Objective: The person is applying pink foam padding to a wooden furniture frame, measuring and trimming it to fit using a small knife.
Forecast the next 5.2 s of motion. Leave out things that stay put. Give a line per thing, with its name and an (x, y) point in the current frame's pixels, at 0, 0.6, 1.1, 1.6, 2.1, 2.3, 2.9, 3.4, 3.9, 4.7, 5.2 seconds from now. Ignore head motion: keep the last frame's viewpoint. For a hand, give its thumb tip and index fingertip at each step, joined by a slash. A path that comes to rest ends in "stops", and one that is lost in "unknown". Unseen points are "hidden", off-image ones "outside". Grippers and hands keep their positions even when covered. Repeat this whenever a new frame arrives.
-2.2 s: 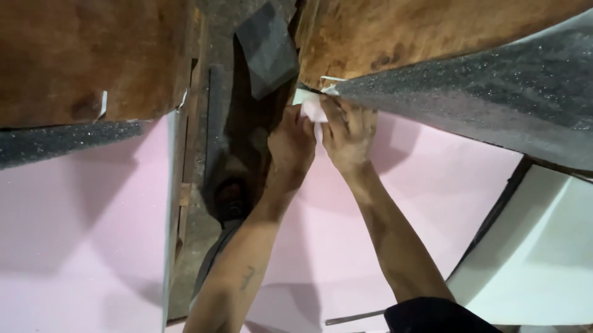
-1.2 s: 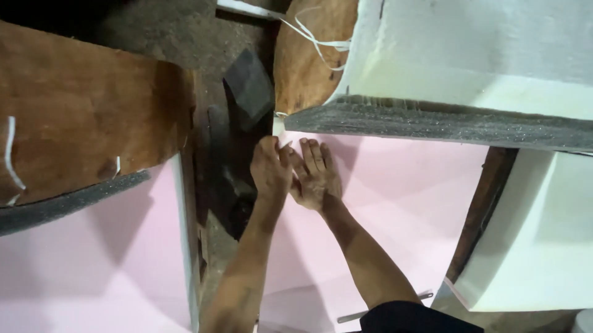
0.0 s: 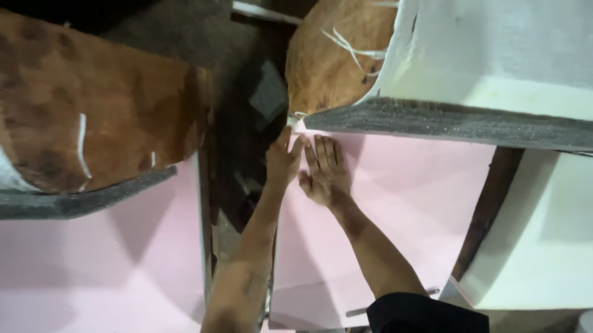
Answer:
large pink foam sheet: (380, 222) (385, 222) (379, 219) (377, 217) (375, 216) (383, 214) (380, 230) (376, 210) (442, 243) (469, 263) (468, 266)
left hand: (302, 138)/(289, 128) (299, 126)/(296, 121) (302, 173)/(292, 165) (301, 173)/(292, 172) (298, 170)/(291, 169) (295, 168)/(286, 166) (295, 169)/(292, 178) (299, 127)/(279, 122) (411, 181)/(421, 155) (458, 295)/(466, 275) (454, 285)/(461, 262)
right hand: (303, 172)/(308, 141) (301, 169)/(308, 138) (303, 171)/(309, 140) (307, 173)/(312, 142) (305, 171)/(312, 143) (304, 170)/(308, 144) (307, 176)/(315, 146) (362, 238)/(378, 218) (451, 261)/(468, 255) (456, 293)/(458, 292) (448, 283)/(449, 288)

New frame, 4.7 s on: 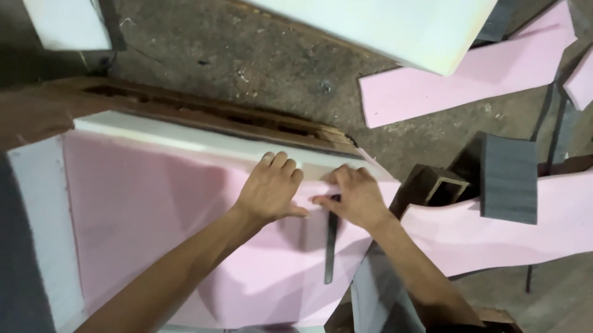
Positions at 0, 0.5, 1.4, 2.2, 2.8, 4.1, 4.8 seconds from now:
large pink foam sheet: (218, 240) (234, 228) (233, 237) (226, 241) (206, 245) (188, 245) (165, 259)
left hand: (305, 215)/(291, 179) (313, 187)/(288, 159) (286, 188)/(273, 150) (230, 185)/(206, 152) (178, 187)/(141, 156) (174, 161)/(143, 132) (170, 193)/(76, 190)
right hand: (314, 202)/(331, 179) (317, 182)/(337, 171) (299, 218)/(305, 183) (240, 180)/(259, 155) (233, 169)/(231, 145) (202, 161)/(185, 135) (99, 160)/(81, 123)

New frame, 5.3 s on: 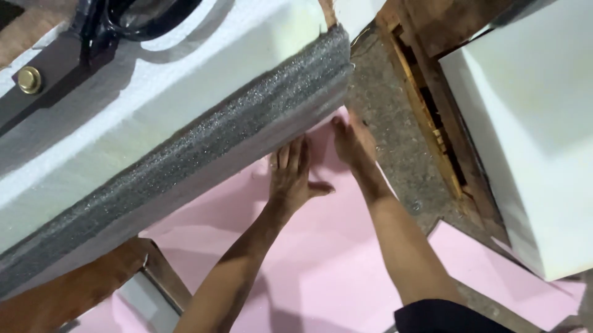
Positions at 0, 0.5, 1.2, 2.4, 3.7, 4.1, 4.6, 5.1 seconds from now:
large pink foam sheet: (296, 250) (301, 249) (298, 257) (281, 258) (292, 257) (292, 251) (314, 256) (377, 271)
left hand: (333, 194)/(305, 138) (334, 193)/(305, 131) (340, 190)/(305, 123) (238, 208)/(223, 188) (190, 231)/(186, 211) (192, 234)/(158, 217) (242, 226)/(221, 201) (372, 173)/(346, 142)
right hand: (335, 114)/(343, 109) (326, 120)/(329, 119) (323, 118)/(333, 115) (256, 174)/(257, 147) (208, 221)/(214, 193) (208, 219)/(212, 190) (233, 231)/(236, 207) (408, 231)/(424, 220)

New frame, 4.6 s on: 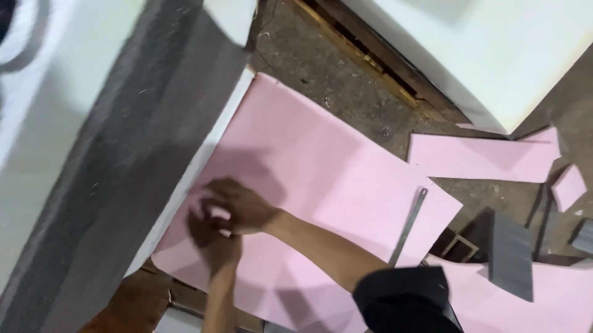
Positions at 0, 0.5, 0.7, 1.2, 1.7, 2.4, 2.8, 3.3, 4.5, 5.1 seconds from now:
large pink foam sheet: (301, 208) (360, 193) (369, 190) (374, 188) (382, 183) (362, 169) (413, 176) (383, 188) (306, 196) (306, 196)
flat metal knife blade: (407, 230) (407, 230) (407, 230) (407, 230) (407, 230) (407, 230) (407, 230) (407, 230) (406, 219) (489, 247)
left hand: (230, 217)/(200, 204) (317, 115)/(279, 99) (315, 116)/(281, 99) (313, 98)/(294, 92) (306, 82)/(297, 80) (326, 105)/(316, 86) (332, 103)/(309, 81) (375, 135)/(335, 132) (386, 127)/(359, 124) (389, 223)/(371, 190)
right hand: (219, 221)/(212, 201) (369, 147)/(380, 132) (368, 150)/(373, 133) (367, 146)/(371, 133) (370, 138)/(369, 133) (360, 140)/(362, 132) (447, 178)/(466, 168) (463, 185)/(464, 186) (415, 221)/(431, 213) (507, 249)/(511, 244)

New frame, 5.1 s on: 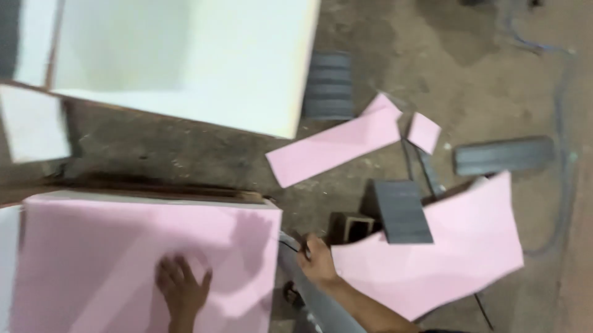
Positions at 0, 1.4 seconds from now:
flat metal knife blade: (306, 250) (388, 279)
left hand: (212, 271)/(179, 253) (285, 259)/(264, 246)
right hand: (302, 252)/(306, 245) (376, 277)/(376, 270)

